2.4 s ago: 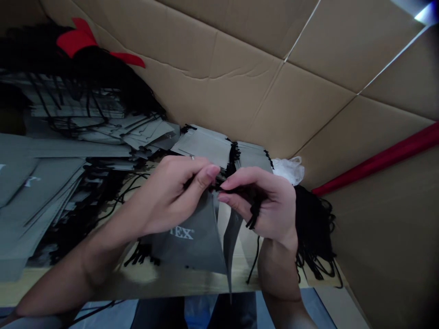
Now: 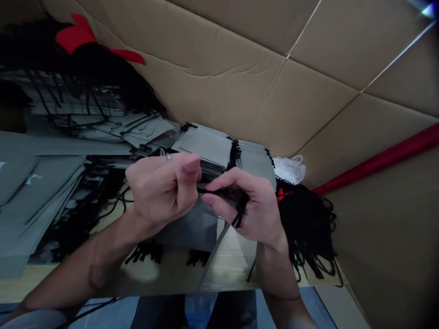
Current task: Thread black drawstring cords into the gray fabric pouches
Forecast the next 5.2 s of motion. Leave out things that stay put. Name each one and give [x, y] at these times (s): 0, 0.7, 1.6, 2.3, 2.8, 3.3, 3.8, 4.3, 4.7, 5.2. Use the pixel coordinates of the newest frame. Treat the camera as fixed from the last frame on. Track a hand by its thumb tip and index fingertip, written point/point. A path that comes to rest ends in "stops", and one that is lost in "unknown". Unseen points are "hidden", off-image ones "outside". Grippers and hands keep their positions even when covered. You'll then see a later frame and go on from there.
gray INTEX drawstring pouch: [189, 224] [186, 223] [191, 223] [188, 221] [160, 250] [167, 240] [169, 226] [169, 227] stops
gray INTEX drawstring pouch: [219, 241] [208, 257] [230, 236] [229, 225] [234, 239] [222, 234] [209, 228] [208, 229] stops
right hand: [195, 203]/[206, 196] [205, 203]/[215, 210] [210, 190]/[215, 183] [226, 180]/[229, 187] [230, 185]/[240, 178] unknown

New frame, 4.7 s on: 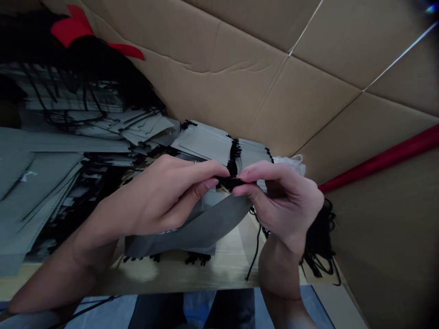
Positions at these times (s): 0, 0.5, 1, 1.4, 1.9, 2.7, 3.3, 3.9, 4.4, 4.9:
gray INTEX drawstring pouch: [168, 228] [170, 229] [193, 220] [192, 223] [194, 199] [198, 178] [193, 209] [191, 203] [192, 204] [187, 202]
gray INTEX drawstring pouch: [206, 228] [205, 227] [229, 243] [237, 253] [248, 253] [240, 248] [252, 276] [239, 275] [237, 270] [233, 269]
small stack of gray pouches: [195, 249] [195, 249] [195, 249] [195, 249] [195, 249] [195, 249] [195, 249] [179, 233] [181, 226] [180, 219]
left hand: [213, 183]/[231, 185] [213, 184]/[229, 186] [216, 186]/[221, 184] [205, 185]/[208, 208] [195, 130]/[199, 148] [153, 201]/[167, 210] [166, 245]/[178, 218] [174, 241]/[170, 200] [167, 198]/[162, 180] [165, 194]/[161, 181]
right hand: [226, 186]/[237, 184] [226, 189]/[237, 183] [217, 194]/[220, 191] [218, 199]/[226, 192] [215, 204]/[225, 187] [230, 209]/[218, 213] [203, 251]/[212, 207] [198, 244]/[213, 191] [202, 209]/[209, 204] unknown

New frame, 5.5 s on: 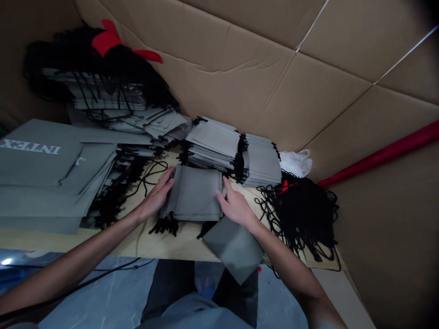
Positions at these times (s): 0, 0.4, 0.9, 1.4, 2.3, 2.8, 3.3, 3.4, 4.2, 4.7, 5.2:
gray INTEX drawstring pouch: [198, 192] [201, 193] [204, 194] [206, 195] [198, 194] [198, 196] [195, 199] [193, 199] [195, 196] [196, 193] [195, 193]
gray INTEX drawstring pouch: [235, 247] [232, 245] [234, 248] [234, 249] [226, 243] [242, 231] [236, 210] [232, 209] [238, 218] [240, 245] [239, 244]
left hand: [176, 179]/[174, 169] [175, 182]/[181, 170] [179, 186]/[178, 177] [187, 187]/[182, 181] [179, 184]/[173, 173] [186, 228]/[187, 182] [184, 227]/[183, 183] [183, 226]/[182, 183] [178, 210]/[177, 179] [184, 186]/[178, 170] [178, 185]/[177, 169]
right hand: [216, 190]/[223, 178] [217, 194]/[222, 180] [217, 192]/[220, 188] [217, 192]/[220, 187] [214, 189]/[217, 186] [207, 198]/[209, 185] [191, 186]/[191, 175] [189, 185]/[188, 175] [198, 181]/[206, 169] [207, 196]/[212, 190] [211, 190]/[222, 177]

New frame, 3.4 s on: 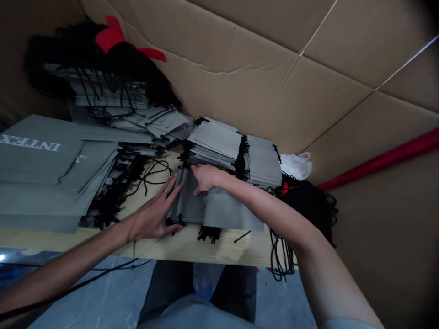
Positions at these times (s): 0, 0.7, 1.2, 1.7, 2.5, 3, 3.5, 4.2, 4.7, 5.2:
gray INTEX drawstring pouch: [233, 210] [239, 220] [239, 247] [239, 246] [235, 245] [233, 249] [241, 232] [241, 230] [242, 238] [238, 251]
left hand: [183, 226]/[183, 183] [178, 210]/[178, 179] [184, 186]/[178, 169] [179, 185]/[178, 168] [177, 187]/[176, 167] [176, 186]/[175, 167] [177, 185]/[175, 168] [179, 182]/[175, 169] [174, 187]/[177, 167] [180, 188]/[181, 171]
right hand: [190, 186]/[189, 175] [199, 181]/[208, 170] [207, 197]/[213, 191] [211, 191]/[223, 178] [213, 191]/[218, 191] [214, 194]/[217, 194] [216, 186]/[219, 182] [213, 186]/[216, 186] [216, 181]/[222, 174] [214, 194]/[222, 176]

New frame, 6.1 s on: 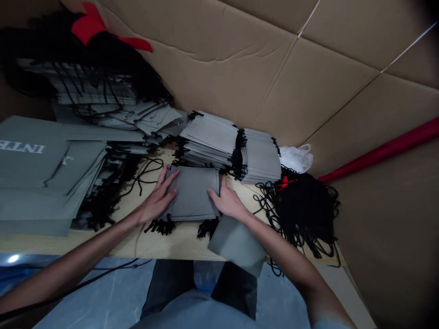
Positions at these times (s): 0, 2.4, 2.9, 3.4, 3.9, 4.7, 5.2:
gray INTEX drawstring pouch: [194, 192] [183, 202] stops
gray INTEX drawstring pouch: [239, 245] [278, 191] [245, 246] [253, 208] [250, 210] [245, 199] [250, 206]
gray INTEX drawstring pouch: [262, 152] [259, 152] [220, 169] [217, 177] [223, 182] [215, 219] [223, 197]
small stack of gray pouches: [191, 199] [184, 209] stops
left hand: [176, 188]/[177, 170] [214, 140]/[205, 161] [230, 148]/[220, 146] [211, 152]/[210, 124] [216, 166]/[221, 171] [232, 162]/[228, 168] [231, 165]/[230, 171]
right hand: [209, 189]/[220, 177] [246, 168]/[252, 162] [213, 206]/[208, 203] [249, 156]/[250, 159] [232, 166]/[240, 161] [242, 155]/[259, 153] [241, 165]/[237, 164]

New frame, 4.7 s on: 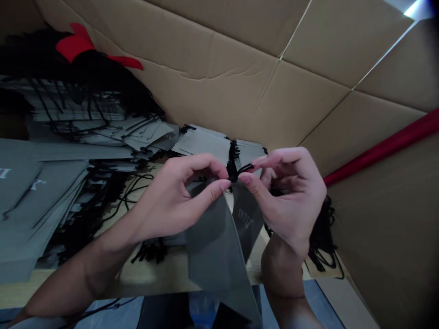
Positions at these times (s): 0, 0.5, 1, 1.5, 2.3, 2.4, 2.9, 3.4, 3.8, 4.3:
gray INTEX drawstring pouch: [247, 222] [253, 229] [260, 242] [267, 246] [262, 239] [265, 239] [261, 239] [253, 232] [247, 227] hidden
gray INTEX drawstring pouch: [216, 251] [224, 223] [231, 231] [235, 230] [229, 236] [232, 236] [230, 232] [243, 249] [224, 217] [229, 227]
left hand: [230, 180]/[226, 187] [229, 183]/[229, 190] [224, 192]/[230, 196] [221, 196]/[224, 201] [215, 196]/[215, 205] [216, 196]/[217, 201] [214, 195]/[217, 202] [215, 192]/[213, 191] [226, 179]/[227, 171] [223, 173]/[220, 178]
right hand: [240, 173]/[257, 171] [239, 182]/[236, 183] [235, 191]/[233, 191] [234, 196]/[230, 198] [230, 194]/[227, 202] [230, 194]/[227, 201] [230, 193]/[225, 200] [226, 189]/[231, 186] [231, 178]/[234, 177] [231, 181]/[235, 181]

